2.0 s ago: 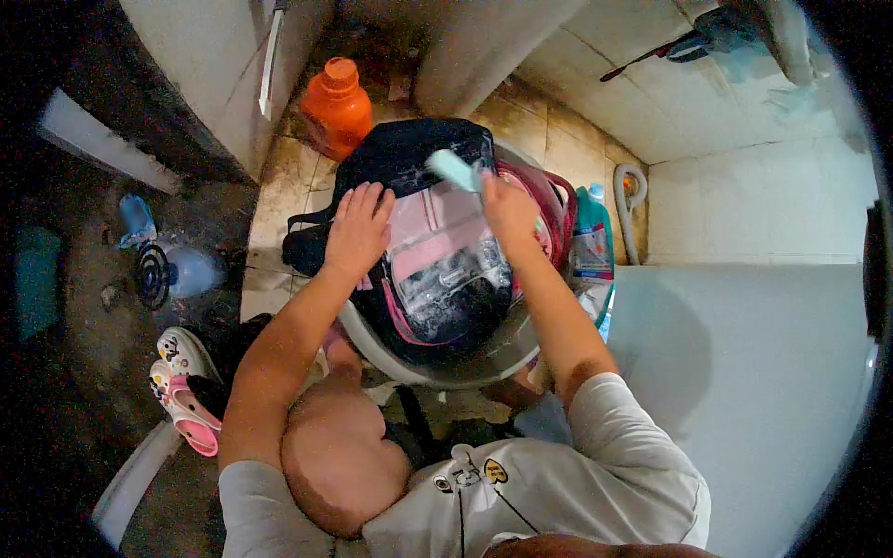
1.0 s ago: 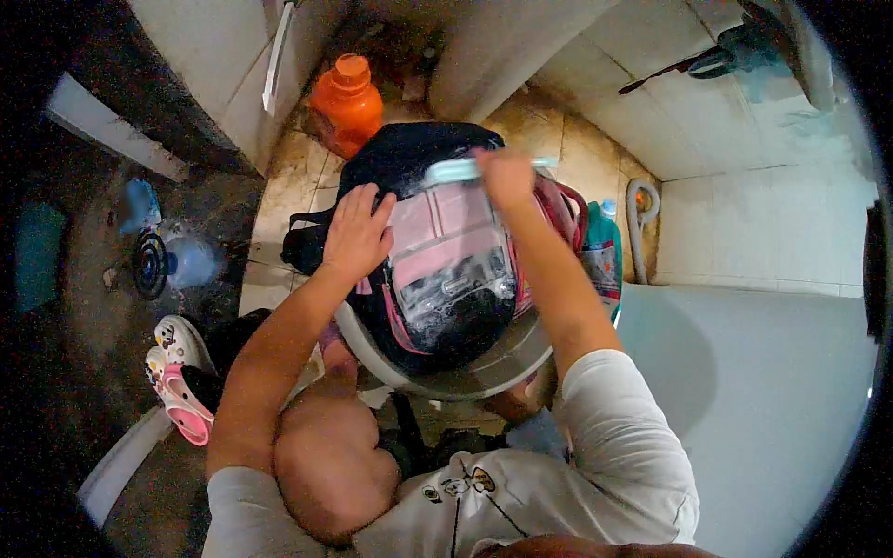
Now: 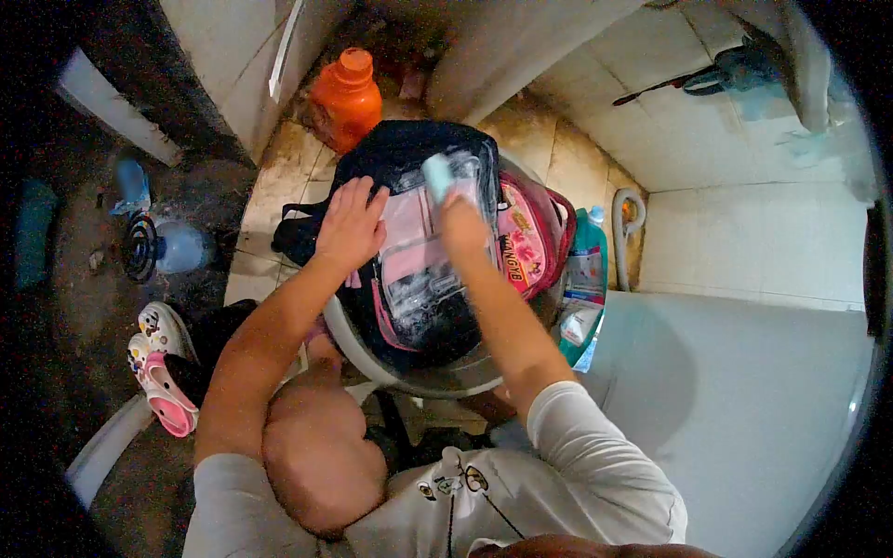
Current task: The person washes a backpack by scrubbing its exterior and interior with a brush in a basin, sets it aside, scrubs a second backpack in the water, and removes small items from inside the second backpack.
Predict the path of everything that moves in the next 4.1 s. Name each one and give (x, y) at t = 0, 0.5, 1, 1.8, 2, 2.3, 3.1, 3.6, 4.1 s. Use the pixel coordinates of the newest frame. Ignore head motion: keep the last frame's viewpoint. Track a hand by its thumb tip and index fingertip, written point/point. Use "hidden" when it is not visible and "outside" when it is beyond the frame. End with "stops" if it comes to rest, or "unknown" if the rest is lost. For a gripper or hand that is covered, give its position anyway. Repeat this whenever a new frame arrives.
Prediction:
light blue scrub brush: (441, 183) (419, 190) (457, 171) (455, 197) (426, 183) (453, 156) (408, 181) (479, 146) (431, 160)
left hand: (378, 218)/(382, 185) (377, 222)/(382, 185) (376, 217)/(380, 185) (369, 170)/(365, 152) (374, 181)/(375, 168) (372, 197)/(376, 183) (366, 193)/(369, 179) stops
right hand: (450, 192)/(458, 204) (427, 197)/(439, 212) (471, 179)/(472, 194) (453, 225)/(469, 191) (432, 217)/(438, 181) (449, 181)/(455, 156) (413, 208)/(416, 179) (471, 162)/(479, 142) (427, 186)/(434, 158)

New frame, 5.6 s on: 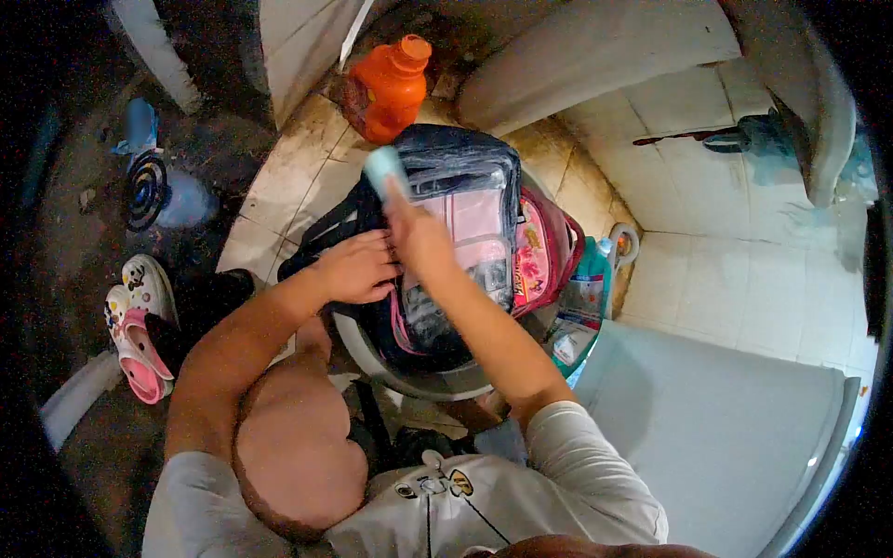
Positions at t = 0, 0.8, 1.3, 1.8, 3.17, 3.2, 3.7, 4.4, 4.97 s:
light blue scrub brush: (388, 176) (417, 151) (501, 145) (425, 155) (464, 194) (434, 199) (457, 198) (493, 224) (407, 235)
navy and pink backpack: (440, 240) (433, 245) (439, 243) (437, 242) (442, 240) (445, 241) (446, 237) (464, 237) (456, 233)
left hand: (388, 285)/(397, 268) (391, 281)/(402, 265) (391, 276)/(402, 263) (392, 273)/(404, 260) (390, 255)/(402, 221) (390, 249)/(400, 207) (391, 243)/(389, 185) (379, 266)/(388, 208) (417, 206)/(371, 183)
right hand: (397, 209)/(401, 173) (427, 179)/(428, 152) (493, 157)/(501, 145) (424, 190)/(433, 156) (448, 222)/(461, 198) (427, 228)/(440, 202) (457, 223)/(465, 202) (486, 248)/(495, 230) (427, 256)/(435, 229)

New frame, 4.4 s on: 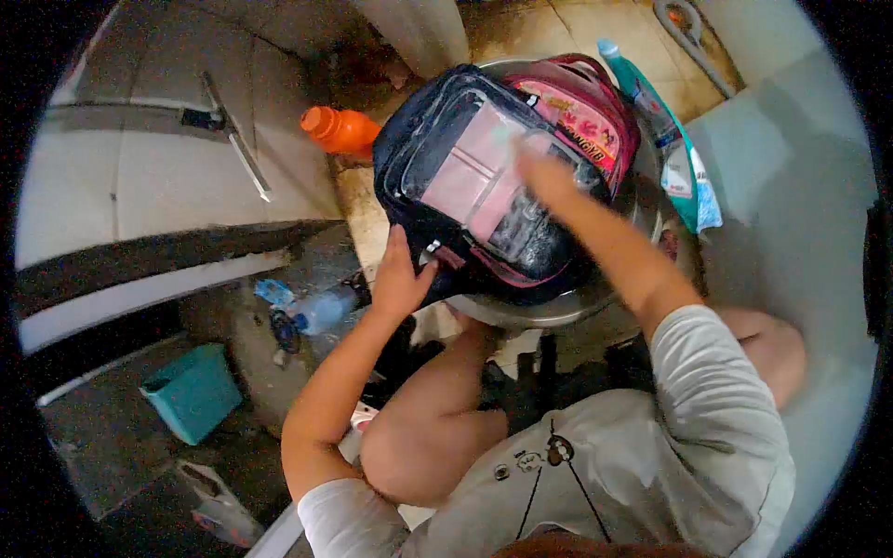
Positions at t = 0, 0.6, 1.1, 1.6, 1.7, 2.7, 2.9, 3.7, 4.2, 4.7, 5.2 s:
light blue scrub brush: (508, 139) (457, 212) (525, 147) (500, 216) (493, 229) (463, 224) (461, 161) (416, 198) (466, 107) (438, 159) (405, 142)
left hand: (432, 262)/(398, 224) (426, 197)/(391, 212) (419, 194)/(393, 222) (425, 190)/(394, 216) (424, 191)/(394, 217) (414, 194)/(395, 219) stops
right hand: (522, 163)/(518, 140) (491, 211)/(476, 187) (529, 200)/(517, 177) (525, 226)/(520, 206) (526, 228)/(518, 211) (492, 222)/(477, 202) (477, 192)/(473, 172) (446, 197)/(440, 172) (480, 145)/(468, 120) (468, 166)/(463, 142) (429, 156)/(432, 132)

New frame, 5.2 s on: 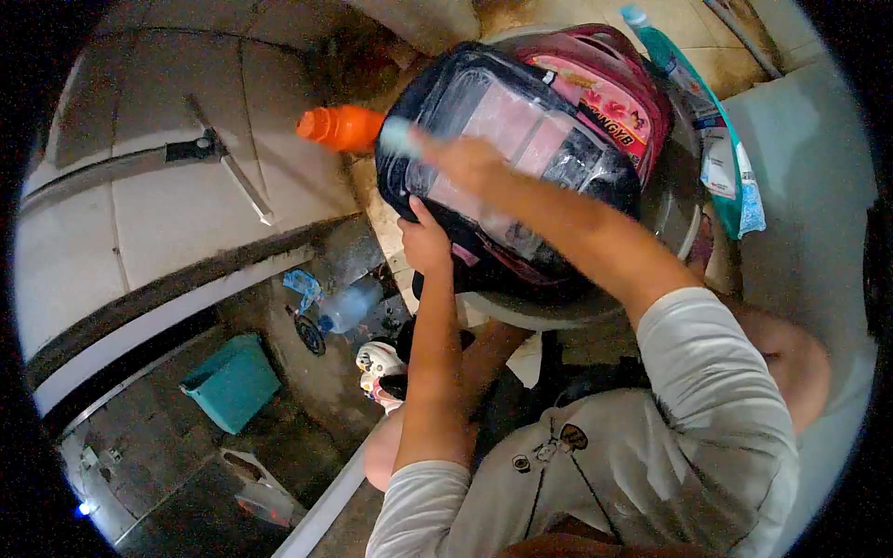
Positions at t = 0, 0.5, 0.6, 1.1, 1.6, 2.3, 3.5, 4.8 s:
light blue scrub brush: (405, 138) (423, 80) (390, 164) (490, 109) (428, 174) (468, 157) (534, 126) (432, 165)
right hand: (432, 152)/(434, 122) (432, 125)/(428, 99) (436, 155)/(433, 135) (508, 153)/(499, 131) (464, 174)/(455, 145) (501, 166)/(489, 142) (551, 176)/(536, 155) (467, 164)/(456, 143)

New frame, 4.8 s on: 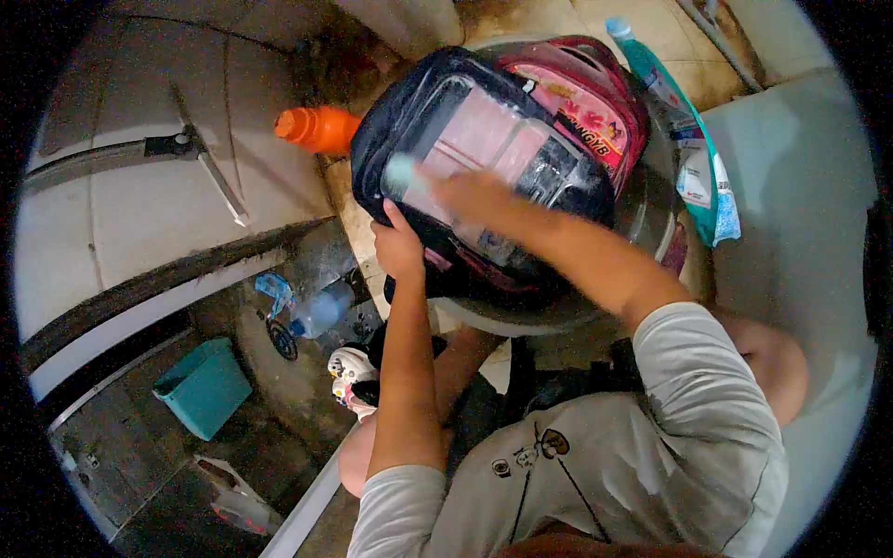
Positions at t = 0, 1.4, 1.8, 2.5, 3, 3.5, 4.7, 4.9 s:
light blue scrub brush: (407, 173) (459, 181) (510, 142) (521, 145) (454, 204) (479, 246) (435, 167) (471, 211)
right hand: (443, 173)/(432, 152) (492, 186)/(487, 160) (510, 184)/(514, 176) (531, 195)/(522, 169) (485, 215)/(472, 183) (505, 257)/(485, 235) (466, 202)/(450, 170) (510, 218)/(489, 190)

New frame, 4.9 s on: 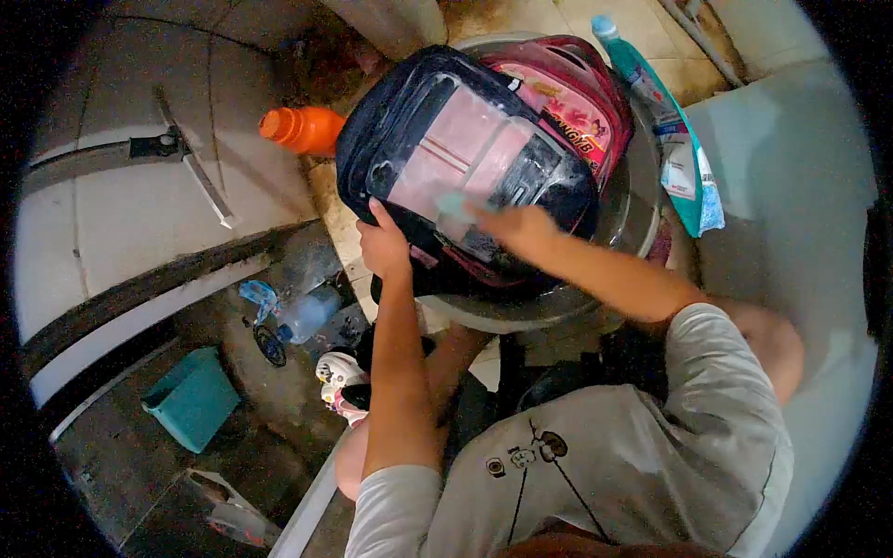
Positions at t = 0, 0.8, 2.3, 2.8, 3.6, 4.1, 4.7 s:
light blue scrub brush: (458, 206) (494, 217) (510, 201) (554, 153) (541, 178) (567, 119) (532, 122)
navy and pink backpack: (463, 167) (464, 173) (458, 161) (460, 152) (450, 152) (468, 154) (468, 152)
left hand: (376, 197)/(363, 221) (377, 197)/(364, 221) (523, 246)/(498, 203) (500, 255)/(495, 219) (517, 249)/(497, 221) (468, 234)/(439, 224) (482, 212)/(464, 204)
right hand: (497, 212)/(475, 185) (526, 232)/(510, 205) (537, 208)/(539, 206) (554, 176)/(565, 168) (539, 207)/(540, 205) (561, 145)/(577, 123) (543, 174)/(546, 145)

